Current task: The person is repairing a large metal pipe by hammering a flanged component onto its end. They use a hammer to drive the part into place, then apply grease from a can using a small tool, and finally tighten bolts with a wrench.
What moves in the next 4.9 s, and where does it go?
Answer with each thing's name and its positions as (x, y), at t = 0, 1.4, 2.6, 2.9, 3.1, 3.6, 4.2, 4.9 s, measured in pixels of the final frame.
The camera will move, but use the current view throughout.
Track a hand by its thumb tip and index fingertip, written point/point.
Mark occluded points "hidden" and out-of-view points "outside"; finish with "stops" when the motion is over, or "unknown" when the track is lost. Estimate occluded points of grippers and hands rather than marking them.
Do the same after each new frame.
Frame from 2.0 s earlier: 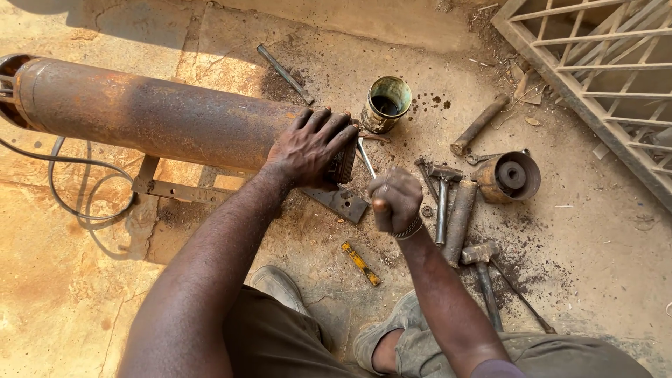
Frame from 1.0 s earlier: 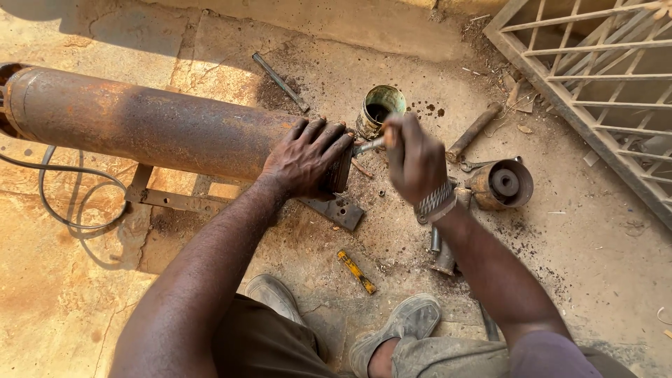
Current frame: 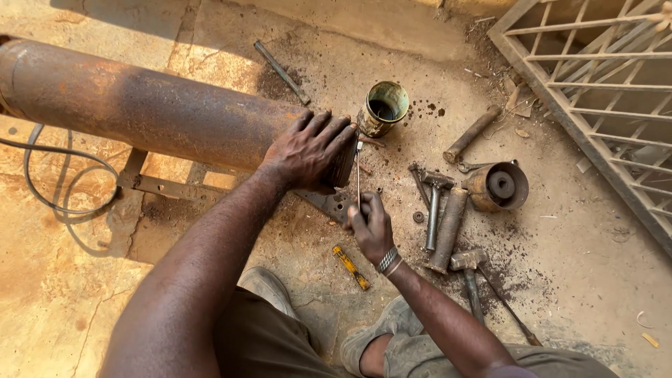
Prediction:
small silver combination wrench: (359, 181) (358, 173) (354, 171) (373, 169) (362, 155) (353, 160) (369, 121) (357, 133)
left hand: (333, 196)/(349, 124) (335, 199)/(356, 128) (335, 197)/(351, 127) (329, 191)/(350, 125) (330, 200)/(348, 132) (331, 205)/(348, 134) (335, 204)/(349, 136) (335, 208)/(349, 141)
right hand: (355, 206)/(357, 199) (354, 194)/(349, 195) (357, 176)/(360, 172) (369, 176)/(359, 182) (366, 155)/(359, 159) (356, 167)/(352, 171) (391, 65)/(379, 77) (368, 101)/(351, 109)

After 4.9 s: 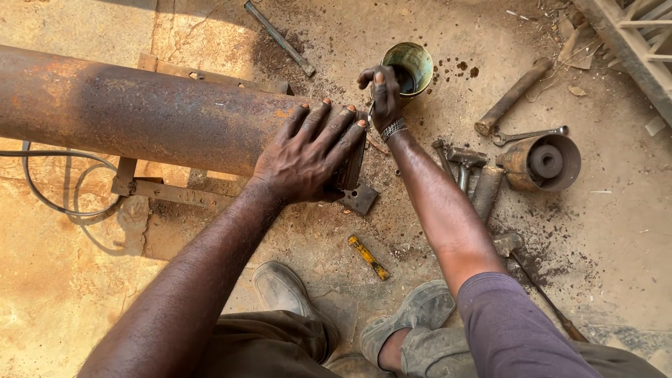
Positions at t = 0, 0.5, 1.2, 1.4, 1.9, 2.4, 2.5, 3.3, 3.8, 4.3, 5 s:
small silver combination wrench: (371, 109) (369, 160) (375, 90) (372, 101) (372, 158) (375, 146) (372, 138) (371, 104) (370, 85) (519, 98) (399, 224)
left hand: (346, 203)/(359, 126) (344, 199)/(357, 117) (344, 202)/(356, 126) (344, 201)/(356, 127) (344, 201)/(359, 118) (345, 204)/(359, 124) (344, 205)/(358, 125) (340, 206)/(355, 121) (337, 204)/(350, 118) (337, 200)/(349, 112) (319, 155)/(354, 108)
right hand: (381, 69)/(363, 78) (365, 187)/(378, 170) (378, 11)/(379, 16) (368, 50)/(361, 68) (372, 186)/(382, 170) (382, 165)/(379, 160) (384, 153)/(380, 148) (396, 55)/(401, 43) (385, 12)/(381, 31) (533, 112)/(526, 103) (454, 152)/(454, 143)

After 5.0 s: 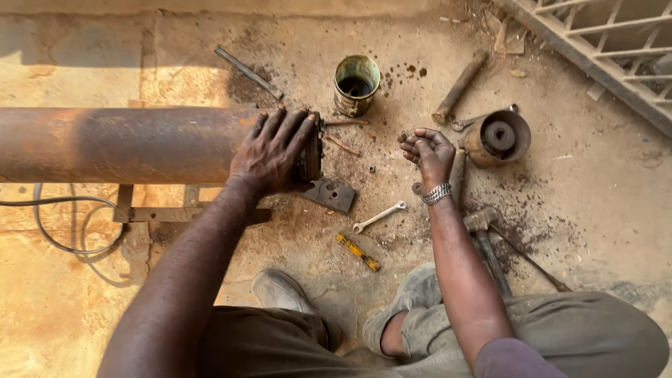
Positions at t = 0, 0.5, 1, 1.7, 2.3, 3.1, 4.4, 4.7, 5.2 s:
small silver combination wrench: (379, 216) (363, 231) (380, 194) (325, 165) (324, 163) (326, 169) hidden hidden hidden
left hand: (292, 161)/(312, 114) (316, 193)/(312, 118) (313, 191)/(309, 116) (313, 199)/(308, 122) (316, 200)/(310, 124) (308, 172)/(317, 124) (318, 181)/(312, 123) (317, 186)/(315, 125) (320, 173)/(315, 124)
right hand: (415, 142)/(414, 134) (375, 223)/(356, 214) (378, 185)/(373, 187) (325, 151)/(318, 166) (321, 163)/(312, 168) (330, 164)/(329, 190) (324, 158)/(323, 175) (332, 168)/(332, 199) (328, 162)/(322, 177)

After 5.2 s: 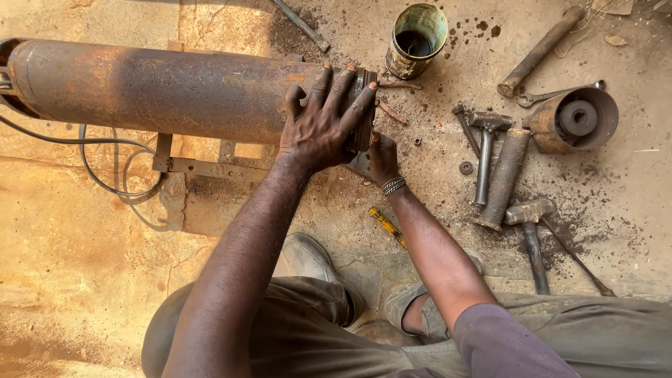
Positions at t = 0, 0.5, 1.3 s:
right hand: (375, 129)/(364, 144) (376, 129)/(372, 155) (373, 126)/(368, 154)

